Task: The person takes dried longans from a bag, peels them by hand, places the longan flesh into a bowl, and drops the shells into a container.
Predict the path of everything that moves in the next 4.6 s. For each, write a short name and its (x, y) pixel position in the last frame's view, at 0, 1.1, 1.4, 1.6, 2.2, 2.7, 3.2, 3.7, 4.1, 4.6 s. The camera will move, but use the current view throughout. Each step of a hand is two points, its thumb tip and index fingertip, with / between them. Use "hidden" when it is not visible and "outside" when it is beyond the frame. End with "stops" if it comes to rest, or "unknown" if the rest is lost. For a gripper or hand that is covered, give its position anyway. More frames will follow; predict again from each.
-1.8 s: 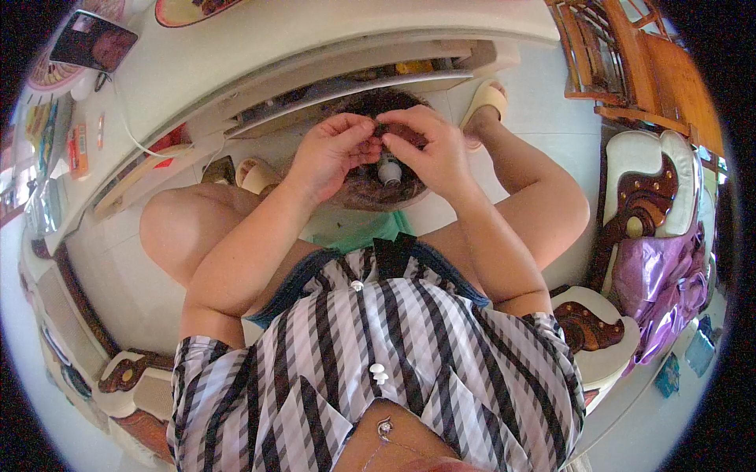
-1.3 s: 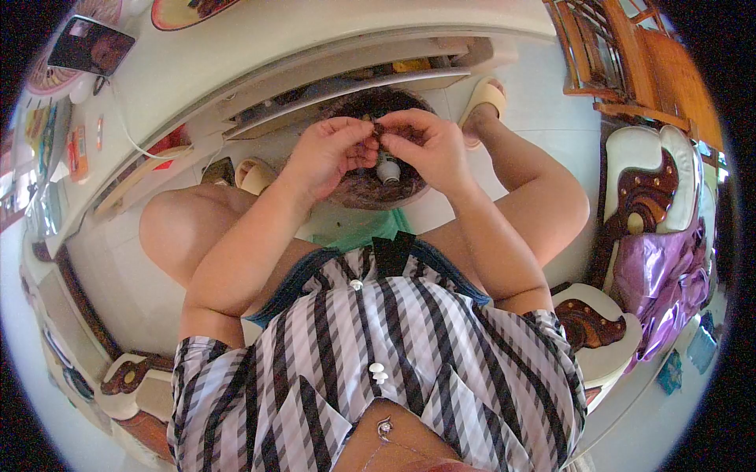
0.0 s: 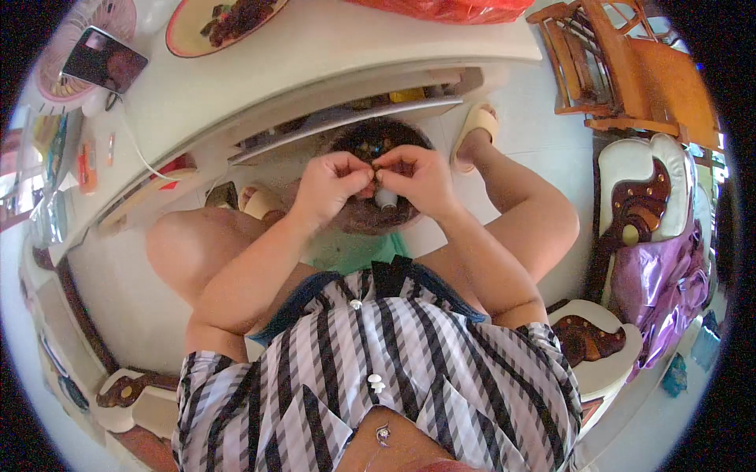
dried longan: hidden hidden (441, 89) (377, 165) (372, 168) (372, 170) (372, 166) (372, 169) (365, 171) (360, 168)
left hand: (368, 174)/(370, 174) (376, 173)/(377, 161) (367, 164)/(373, 147) (377, 177)/(383, 147) (373, 182)/(373, 152) (373, 185)/(373, 160) (369, 177)/(368, 163) (363, 173)/(368, 156) (358, 175)/(360, 161) (366, 175)/(361, 155)
right hand: (381, 176)/(380, 164) outside (449, 81)/(425, 87) (375, 162)/(364, 163) (378, 154)/(366, 173) (376, 160)/(366, 174) (377, 162)/(370, 167) (381, 160)/(377, 154) (378, 167)/(376, 162) (369, 170)/(372, 161)

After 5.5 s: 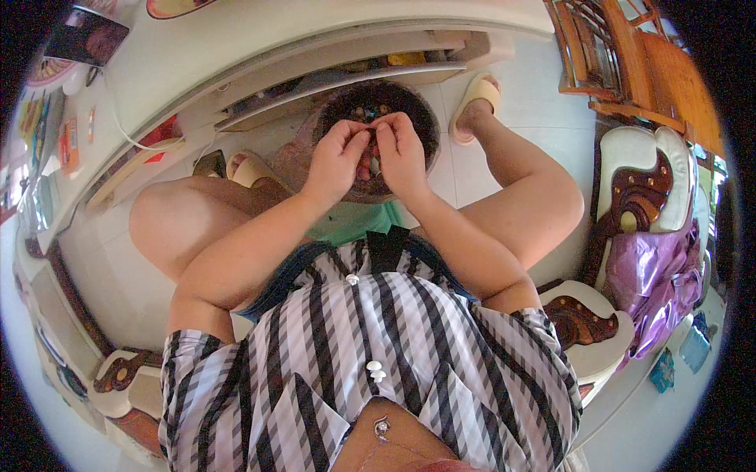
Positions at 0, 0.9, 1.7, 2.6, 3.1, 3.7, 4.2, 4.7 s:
left hand: (367, 134)/(371, 134) (363, 128)/(364, 131) (358, 125)/(362, 126) (369, 129)/(370, 128) (375, 123)/(375, 119) (369, 136)/(367, 131) stops

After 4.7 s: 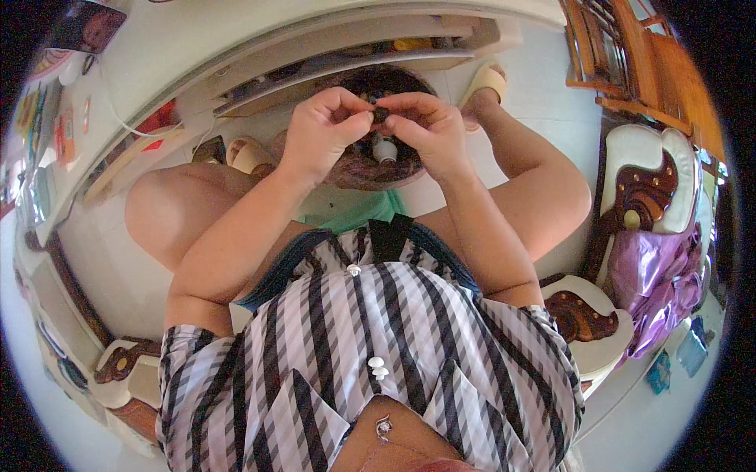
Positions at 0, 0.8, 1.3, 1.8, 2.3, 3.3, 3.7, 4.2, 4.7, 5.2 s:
dried longan: (380, 114) (381, 114) (377, 125) (381, 130) (380, 134) (381, 126) (386, 119) (379, 126) (380, 121) (382, 120)
left hand: (368, 120)/(368, 114) (370, 122)/(370, 115) (369, 132)/(367, 126) (369, 130)/(367, 124) (370, 141)/(367, 133) (371, 131)/(368, 119) (380, 125)/(380, 112) (370, 131)/(370, 124) (369, 125)/(367, 116) (373, 124)/(370, 118)
right hand: (387, 123)/(382, 108) (386, 122)/(388, 110) (386, 133)/(385, 120) (388, 132)/(387, 118) (389, 140)/(386, 128) (386, 133)/(387, 119) (393, 127)/(391, 112) (392, 135)/(391, 121) (384, 128)/(387, 113) (390, 126)/(389, 113)

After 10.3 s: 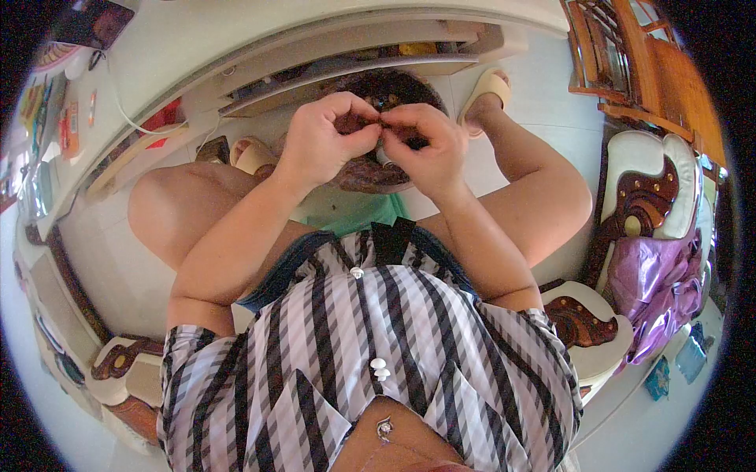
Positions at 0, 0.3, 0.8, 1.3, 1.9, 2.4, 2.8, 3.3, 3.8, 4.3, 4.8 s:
dried longan: (382, 124) (380, 124) (383, 121) (380, 123) (304, 67) (214, 18) hidden hidden hidden hidden hidden
left hand: (375, 131)/(371, 119) (371, 129)/(369, 121) (373, 128)/(371, 116) (370, 127)/(368, 113) (344, 90)/(358, 79) (170, 5)/outside outside (352, 85)/(360, 79) (368, 96)/(370, 87) (385, 110)/(389, 110) (385, 132)/(374, 145)
right hand: (392, 133)/(393, 118) (389, 135)/(386, 121) (387, 131)/(392, 115) (390, 126)/(382, 117) (404, 106)/(397, 98) (379, 128)/(380, 103) (378, 130)/(377, 113) unknown

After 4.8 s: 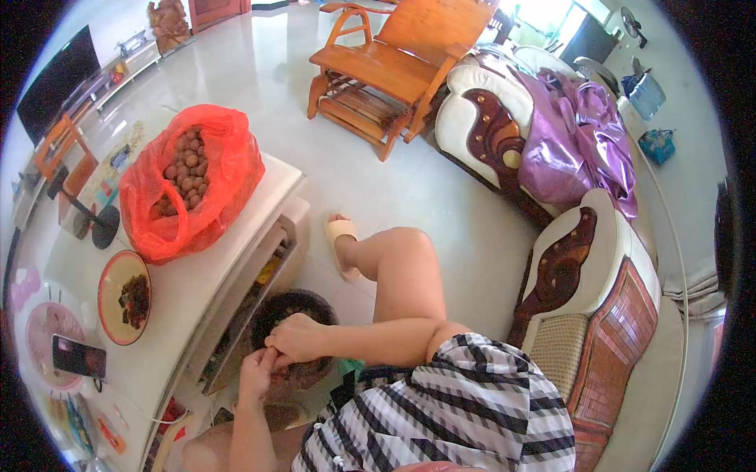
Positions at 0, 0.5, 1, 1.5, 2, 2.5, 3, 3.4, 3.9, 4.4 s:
dried longan: hidden (272, 349) (274, 345) (282, 354) (264, 335) (270, 335) stops
left hand: (273, 346)/(280, 356) (266, 343)/(279, 353) (273, 346)/(275, 342) (279, 355)/(281, 356) (258, 343)/(258, 323) (269, 336)/(267, 325) stops
right hand: (277, 362)/(281, 346) (280, 363)/(279, 344) (281, 355)/(279, 342) (292, 363)/(286, 349) (276, 329)/(270, 321) (276, 337)/(269, 327) (274, 322)/(272, 319) (273, 339)/(264, 327) (274, 333)/(268, 327) (278, 335)/(271, 327)

